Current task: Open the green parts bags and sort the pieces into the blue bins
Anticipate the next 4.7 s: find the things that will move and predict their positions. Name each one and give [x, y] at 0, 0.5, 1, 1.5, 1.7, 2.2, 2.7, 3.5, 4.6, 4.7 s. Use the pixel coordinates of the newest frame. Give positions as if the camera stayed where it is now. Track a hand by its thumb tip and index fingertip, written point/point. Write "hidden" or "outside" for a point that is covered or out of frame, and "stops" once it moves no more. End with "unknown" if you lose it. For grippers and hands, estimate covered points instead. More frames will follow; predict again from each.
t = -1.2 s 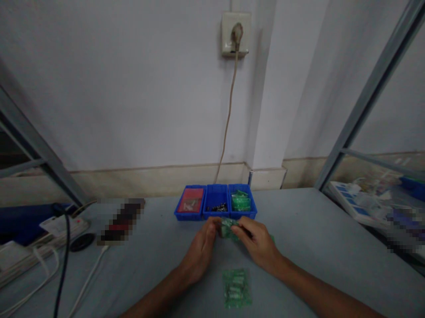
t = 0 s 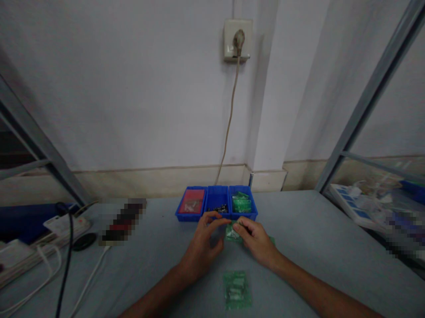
green parts bag: [233, 231] [227, 233] [224, 228] [232, 227] [227, 228] [227, 232] [224, 226] [227, 227] [227, 225] [228, 232]
left hand: [224, 236]/[230, 222] [220, 225]/[223, 238] [220, 225]/[224, 228] [224, 233]/[225, 214] [222, 228]/[226, 232] [219, 224]/[222, 238] [219, 224]/[219, 232] [222, 229]/[224, 230] [222, 226]/[221, 236] [221, 226]/[224, 239]
right hand: [233, 224]/[241, 236] [231, 234]/[228, 229] [236, 221]/[232, 229] [235, 223]/[243, 237] [236, 223]/[235, 241] [231, 234]/[228, 234] [234, 226]/[231, 224] [236, 222]/[234, 245] [232, 234]/[228, 219] [234, 230]/[233, 234]

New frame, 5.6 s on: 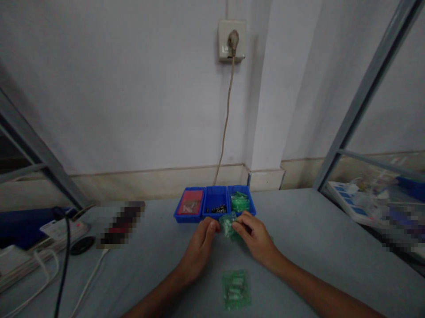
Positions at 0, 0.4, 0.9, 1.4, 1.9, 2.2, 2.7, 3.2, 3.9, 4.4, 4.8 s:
green parts bag: [228, 225] [227, 226] [231, 227] [227, 229] [241, 203] stops
green parts bag: [236, 290] [236, 290] [236, 290] [236, 290] [236, 290] [236, 290] [236, 290] [236, 290] [233, 275] [227, 248] [224, 231]
left hand: [215, 223]/[220, 232] [221, 227]/[223, 232] [217, 226]/[221, 222] [223, 228]/[220, 240] [227, 240]/[230, 237] [227, 239]/[229, 239] [228, 241]/[231, 244] [228, 241]/[231, 244] [244, 285]/[237, 262] [233, 261]/[232, 241] [227, 237]/[230, 225]
right hand: [234, 223]/[239, 234] [237, 220]/[234, 231] [236, 222]/[241, 235] [228, 232]/[231, 223] [247, 212]/[243, 205] [250, 214]/[243, 208] [245, 217]/[234, 212] [243, 214]/[237, 211] [236, 220]/[235, 210] [236, 221]/[234, 212] [231, 232]/[229, 224]

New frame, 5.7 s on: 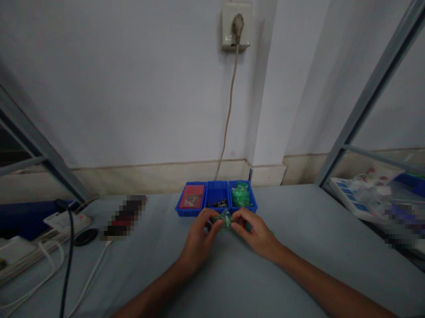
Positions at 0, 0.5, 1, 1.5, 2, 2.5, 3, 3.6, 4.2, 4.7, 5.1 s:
green parts bag: [224, 219] [226, 219] [227, 220] [230, 222] [223, 219] [229, 228] [224, 220] [233, 223] [227, 223] [231, 222] [227, 220]
left hand: [221, 221]/[221, 221] [223, 221]/[224, 219] [221, 219]/[220, 226] [219, 219]/[221, 223] [220, 217]/[215, 230] [222, 223]/[226, 222] [221, 222]/[217, 234] [221, 225]/[224, 207] [223, 222]/[226, 227] [223, 225]/[226, 210] [219, 218]/[220, 227]
right hand: [231, 225]/[233, 224] [232, 222]/[236, 224] [238, 219]/[235, 214] [234, 219]/[243, 231] [233, 224]/[232, 207] [233, 221]/[240, 232] [237, 216]/[234, 224] [234, 219]/[239, 229] [236, 223]/[230, 207] [234, 220]/[239, 230] [233, 227]/[233, 208]

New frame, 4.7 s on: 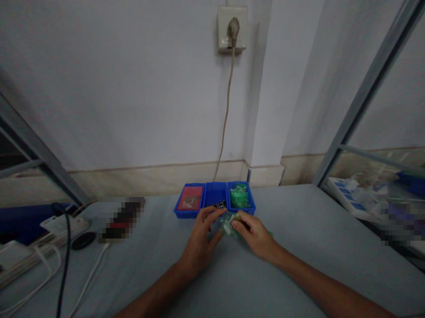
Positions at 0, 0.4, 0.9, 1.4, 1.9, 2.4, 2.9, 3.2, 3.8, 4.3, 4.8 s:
left hand: [222, 227]/[225, 211] [217, 220]/[218, 228] [220, 227]/[219, 208] [217, 221]/[217, 228] [218, 226]/[219, 211] [223, 226]/[226, 235] [224, 231]/[228, 222] [220, 222]/[221, 230] [219, 224]/[223, 224] [217, 221]/[222, 231] [220, 224]/[222, 228]
right hand: [232, 221]/[237, 232] [231, 228]/[231, 209] [234, 216]/[242, 229] [237, 215]/[232, 219] [232, 220]/[239, 233] [230, 230]/[227, 211] [231, 222]/[235, 234] [231, 228]/[229, 208] [233, 218]/[233, 234] [230, 226]/[228, 227] [233, 219]/[230, 226]

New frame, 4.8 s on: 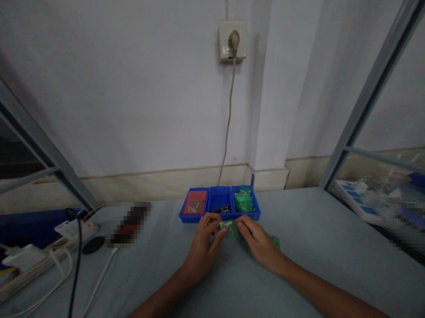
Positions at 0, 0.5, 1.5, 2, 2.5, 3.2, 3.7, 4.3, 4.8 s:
green parts bag: [228, 228] [233, 232] [230, 227] [232, 227] [231, 228] [226, 231] [233, 223] [243, 200] [243, 200]
left hand: [225, 228]/[227, 232] [220, 224]/[223, 227] [223, 226]/[226, 234] [226, 230]/[228, 232] [219, 224]/[227, 232] [226, 226]/[223, 237] [229, 230]/[228, 226] [226, 231]/[226, 223] [233, 241]/[239, 236]
right hand: [237, 223]/[234, 230] [235, 227]/[242, 237] [235, 230]/[236, 235] [238, 222]/[239, 235] [235, 229]/[238, 236] [236, 238]/[231, 219] [236, 224]/[244, 235] [249, 216]/[245, 216] [254, 211]/[244, 207]

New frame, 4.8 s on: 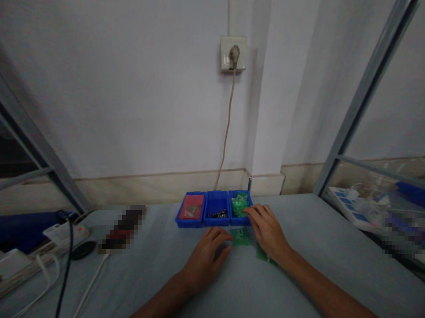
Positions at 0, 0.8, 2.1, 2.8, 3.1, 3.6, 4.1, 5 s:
green parts bag: [241, 237] [233, 241] [226, 241] [231, 237] [224, 231] [231, 238] [225, 229] [224, 230]
left hand: [230, 247]/[236, 241] [231, 255]/[236, 240] [221, 229]/[219, 223] [223, 240]/[229, 224] [220, 231]/[219, 241] [220, 241]/[225, 217] [221, 231]/[220, 240] [221, 229]/[220, 240]
right hand: [251, 216]/[241, 212] [244, 222]/[239, 205] [237, 247]/[228, 225] [234, 231]/[240, 241] [234, 236]/[230, 218] [237, 227]/[239, 239] [234, 236]/[232, 212] [231, 240]/[227, 227]

